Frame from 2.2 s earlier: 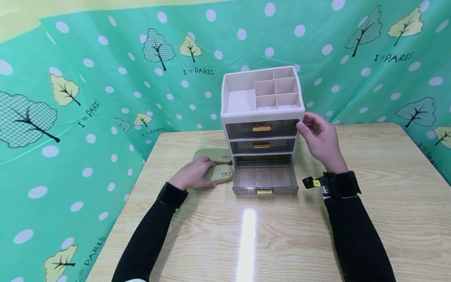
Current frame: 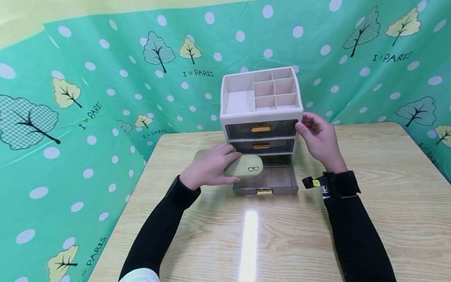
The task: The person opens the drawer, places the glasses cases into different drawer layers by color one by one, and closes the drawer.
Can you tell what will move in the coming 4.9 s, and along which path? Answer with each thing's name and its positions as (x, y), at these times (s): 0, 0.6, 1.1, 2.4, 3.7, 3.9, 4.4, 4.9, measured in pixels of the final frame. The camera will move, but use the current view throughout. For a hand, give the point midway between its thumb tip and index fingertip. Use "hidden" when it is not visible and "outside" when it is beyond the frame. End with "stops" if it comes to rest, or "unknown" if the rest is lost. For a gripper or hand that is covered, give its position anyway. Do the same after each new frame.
olive green glasses case: (238, 166) (258, 168) (267, 169) (264, 175) (263, 172) (263, 169) (262, 164) (262, 163)
left hand: (237, 168) (259, 169) (268, 170) (264, 180) (263, 180) (263, 176) (262, 169) (260, 165)

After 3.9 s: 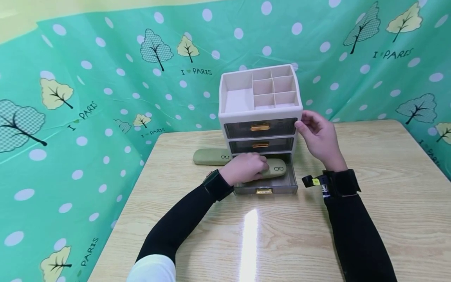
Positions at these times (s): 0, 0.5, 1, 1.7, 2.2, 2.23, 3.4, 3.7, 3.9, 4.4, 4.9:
olive green glasses case: (212, 157) (212, 157) (212, 157) (212, 157) (212, 157) (212, 157) (213, 155) (212, 156) (211, 157) (204, 157) (202, 156)
left hand: (262, 175) (261, 167) (259, 164) (254, 164) (230, 160) (229, 159) (214, 157) (212, 158) (210, 159) (202, 159) (200, 159)

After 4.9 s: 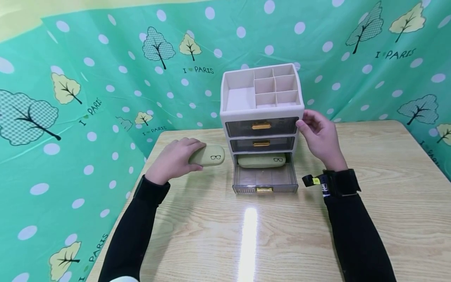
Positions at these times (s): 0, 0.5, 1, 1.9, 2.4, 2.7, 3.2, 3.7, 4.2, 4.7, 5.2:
olive green glasses case: (203, 156) (213, 159) (233, 160) (269, 164) (270, 165) (271, 166) (269, 169) (268, 171) (267, 172) (267, 172) (262, 169)
left hand: (201, 158) (211, 161) (231, 162) (271, 169) (272, 170) (272, 171) (271, 174) (267, 176) (265, 177) (265, 178) (267, 174)

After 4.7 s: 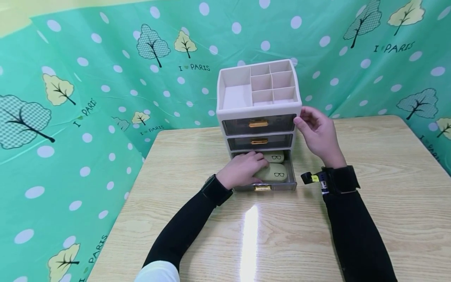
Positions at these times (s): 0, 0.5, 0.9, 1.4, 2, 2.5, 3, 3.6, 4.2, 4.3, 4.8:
translucent gray drawer with gold handle: (263, 175) (263, 175) (263, 175) (263, 175) (262, 176) (263, 175) (262, 174) (261, 169) (260, 167) (260, 166) (261, 162)
left hand: (263, 176) (265, 173) (273, 183) (274, 190) (266, 191) (267, 191) (267, 188) (265, 181) (264, 178) (264, 177) (264, 172)

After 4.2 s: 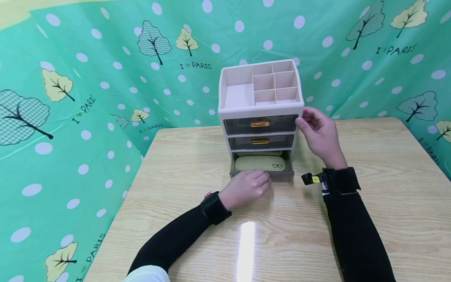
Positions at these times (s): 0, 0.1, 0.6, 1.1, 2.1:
translucent gray drawer with gold handle: (261, 167) (261, 166) (262, 162) (261, 160) (261, 155)
left hand: (265, 178) (265, 177) (265, 172) (265, 168) (265, 159)

